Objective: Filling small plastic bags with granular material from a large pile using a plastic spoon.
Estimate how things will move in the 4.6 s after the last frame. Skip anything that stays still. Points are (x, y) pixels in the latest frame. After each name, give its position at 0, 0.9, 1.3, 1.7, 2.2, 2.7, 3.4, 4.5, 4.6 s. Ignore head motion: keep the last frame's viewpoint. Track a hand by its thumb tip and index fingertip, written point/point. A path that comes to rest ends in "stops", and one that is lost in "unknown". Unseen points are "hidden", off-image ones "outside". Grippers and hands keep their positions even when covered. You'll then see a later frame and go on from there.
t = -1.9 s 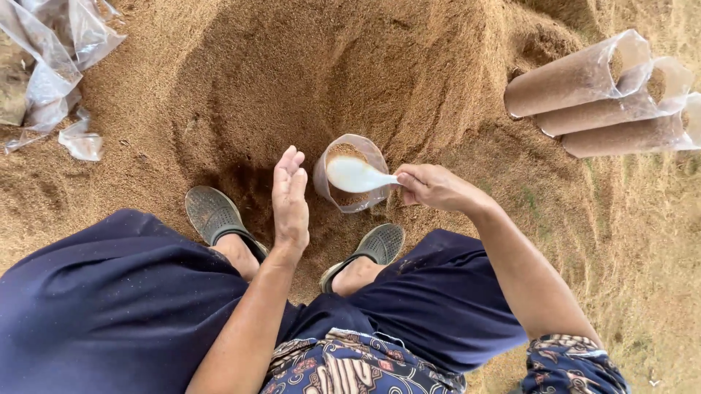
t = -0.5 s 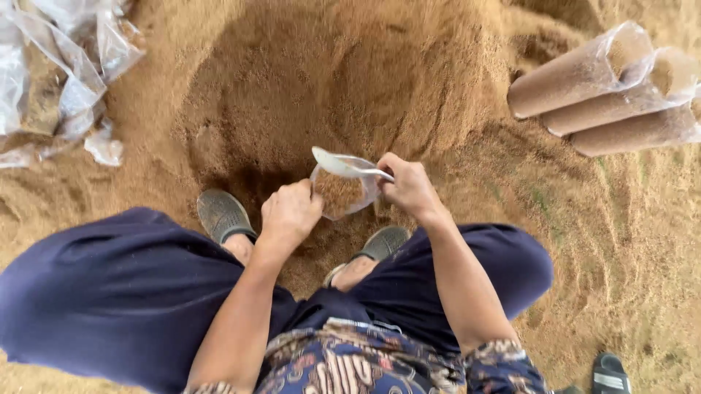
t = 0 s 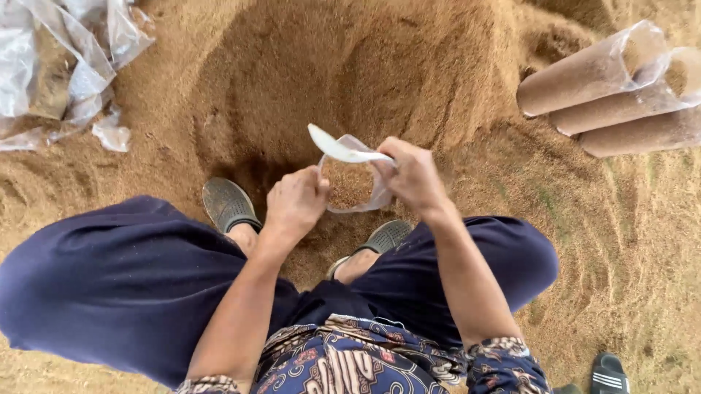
white plastic spoon: (344, 151) (367, 127) (338, 156) (334, 143) (373, 119) (332, 155) (338, 135) (359, 114) (334, 136)
clear plastic bag of brown granules: (352, 182) (347, 179) (349, 193) (342, 184) (359, 188) (352, 196) (353, 187) (348, 181) (348, 183)
left hand: (322, 187)/(320, 199) (316, 181)/(310, 198) (317, 198)/(313, 196) (306, 181)/(306, 180) (325, 183)/(319, 185) (317, 193)/(320, 181) (338, 198)/(319, 175) (338, 187)/(308, 154) (324, 197)/(317, 159)
right hand: (373, 164)/(375, 167) (397, 147)/(395, 148) (365, 168)/(368, 172) (366, 169)/(364, 169) (389, 151)/(390, 151) (366, 172)/(366, 168) (361, 162)/(366, 155) (366, 150)/(379, 144) (358, 160)/(363, 154)

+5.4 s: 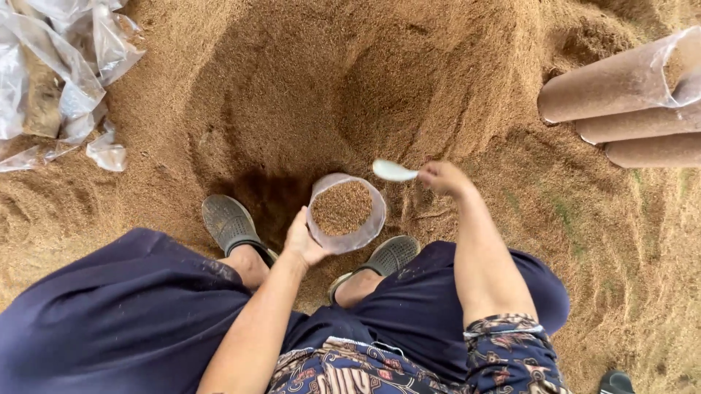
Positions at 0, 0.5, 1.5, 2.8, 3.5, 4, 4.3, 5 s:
white plastic spoon: (399, 172) (378, 167) (392, 136) (392, 181) (404, 116) (400, 151) (366, 206) (330, 166)
clear plastic bag of brown granules: (345, 212) (348, 233) (349, 193) (344, 209) (344, 203) (352, 191) (352, 195) (363, 212)
left hand: (303, 205)/(318, 210) (310, 205)/(339, 213) (297, 181)/(324, 179) (290, 197)/(301, 201) (293, 195)/(306, 192) (299, 189)/(310, 189) (299, 191)/(312, 190) (312, 221)/(328, 222)
right hand: (414, 177)/(416, 179) (386, 170)/(385, 165) (412, 152)/(412, 143) (411, 183)/(412, 183) (416, 135)/(416, 127) (426, 166)/(422, 159) (398, 202)/(394, 207) (353, 145)/(360, 157)

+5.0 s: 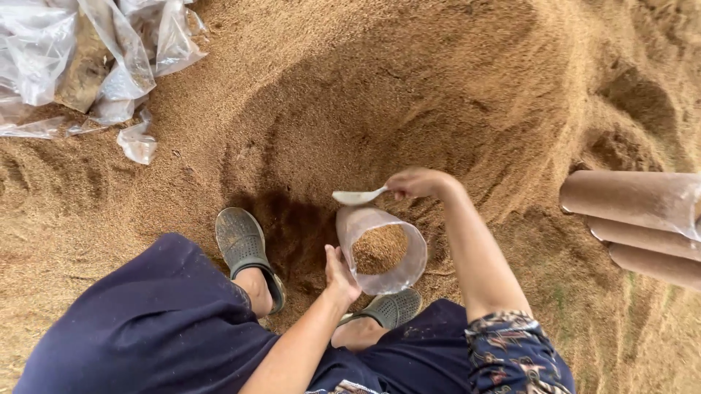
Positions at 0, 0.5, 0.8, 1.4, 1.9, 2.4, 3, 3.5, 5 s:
white plastic spoon: (359, 197) (386, 172) (420, 168) (437, 218) (402, 238) (433, 228) (472, 171) (429, 230) (441, 175)
left hand: (326, 246)/(338, 247) (338, 238)/(354, 243) (323, 229)/(331, 225) (328, 221)/(341, 204) (321, 225)/(339, 208) (316, 226)/(330, 210) (315, 222)/(329, 208) (318, 221)/(333, 206) (311, 215)/(330, 204)
right hand: (388, 183)/(391, 196) (393, 182)/(395, 184) (426, 183)/(427, 174) (465, 240)/(460, 226) (448, 234)/(442, 243) (455, 232)/(454, 226) (487, 190)/(489, 180) (458, 245)/(454, 230) (450, 196)/(453, 185)

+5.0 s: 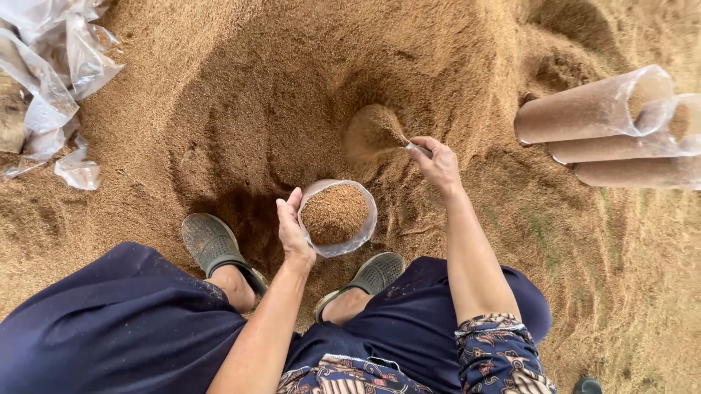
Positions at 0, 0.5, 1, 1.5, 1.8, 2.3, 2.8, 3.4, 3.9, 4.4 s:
white plastic spoon: (396, 136) (392, 156) (356, 202) (344, 165) (355, 151) (346, 181) (334, 175) (339, 181) (343, 160) (333, 174)
clear plastic bag of brown granules: (336, 217) (341, 198) (341, 198) (340, 200) (347, 197) (341, 212) (339, 217) (340, 226) (336, 221) (335, 219)
left hand: (276, 201)/(296, 188) (273, 184)/(293, 168) (296, 192)/(300, 171) (315, 202)/(306, 210) (309, 202)/(307, 209) (305, 222)/(303, 226) (306, 221)/(300, 223) (300, 234)/(299, 232) (315, 222)/(288, 226) (297, 223)/(295, 222)
right hand: (409, 153)/(410, 142) (416, 172)/(414, 159) (395, 203)/(394, 222) (364, 186)/(367, 185) (376, 189)/(377, 190) (380, 200)/(375, 201) (362, 197)/(365, 197) (372, 211)/(367, 212) (355, 192)/(365, 186) (359, 200)/(359, 199)

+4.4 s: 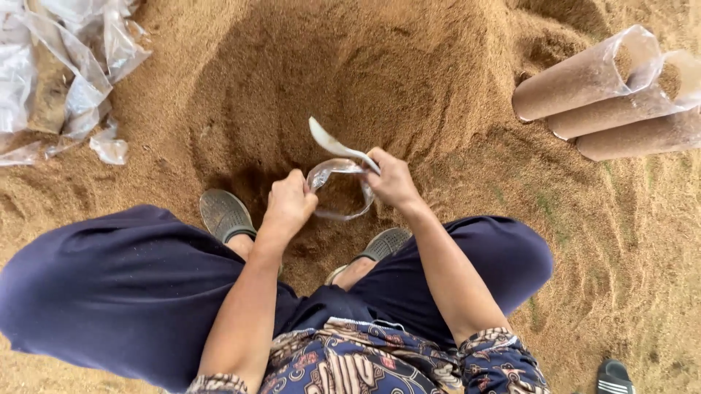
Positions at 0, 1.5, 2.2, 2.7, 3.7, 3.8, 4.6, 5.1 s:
white plastic spoon: (337, 147) (335, 144) (330, 158) (346, 145) (350, 141) (381, 108) (388, 122) (401, 120)
clear plastic bag of brown granules: (341, 190) (344, 199) (353, 203) (353, 196) (343, 198) (343, 198) (337, 214) (341, 194)
left hand: (305, 195)/(303, 195) (309, 200)/(306, 202) (336, 222)/(329, 236) (319, 205)/(315, 212) (314, 197)/(309, 201) (299, 184)/(297, 189) (289, 194)/(296, 195) (298, 178)/(305, 170)
right hand: (363, 171)/(363, 170) (366, 182)/(367, 180) (358, 176)/(360, 175) (373, 173)/(371, 174) (383, 149)/(380, 155) (410, 130)/(400, 136) (400, 137)/(400, 132) (423, 139)/(421, 132)

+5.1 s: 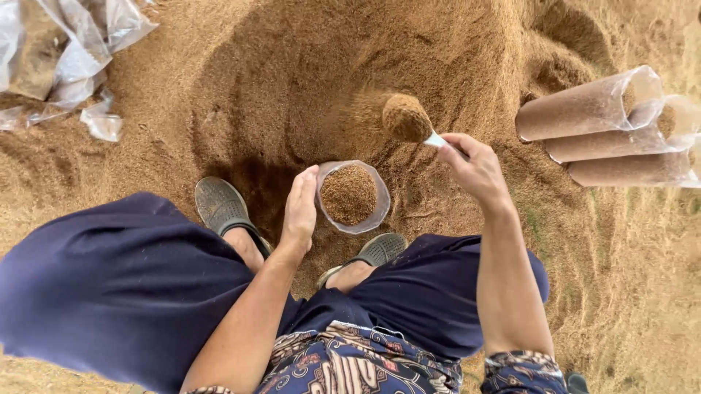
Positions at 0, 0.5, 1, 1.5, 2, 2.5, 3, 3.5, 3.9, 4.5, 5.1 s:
white plastic spoon: (419, 128) (362, 209) (364, 204) (351, 178) (347, 178) (336, 175) (331, 178) (341, 199) (325, 195) (409, 148) (378, 131)
clear plastic bag of brown granules: (352, 196) (352, 198) (350, 201) (350, 204) (347, 203) (344, 193) (342, 197) (341, 193) (335, 190) (352, 194) (361, 202)
left hand: (309, 175)/(315, 167) (313, 179)/(316, 170) (339, 180)/(333, 164) (331, 172)/(329, 173) (324, 170)/(322, 171) (319, 190)/(316, 203) (319, 194)/(320, 209) (336, 230)/(339, 243) (337, 227)/(343, 239) (319, 187)/(309, 184) (327, 217)/(333, 193)
right hand: (440, 149)/(437, 141) (398, 205)/(393, 213) (397, 208)/(389, 205) (373, 185)/(373, 188) (371, 190)/(371, 192) (354, 181)/(355, 189) (348, 182)/(347, 182) (361, 202)/(361, 197) (348, 197)/(345, 195) (414, 190)/(409, 188) (385, 167)/(394, 179)

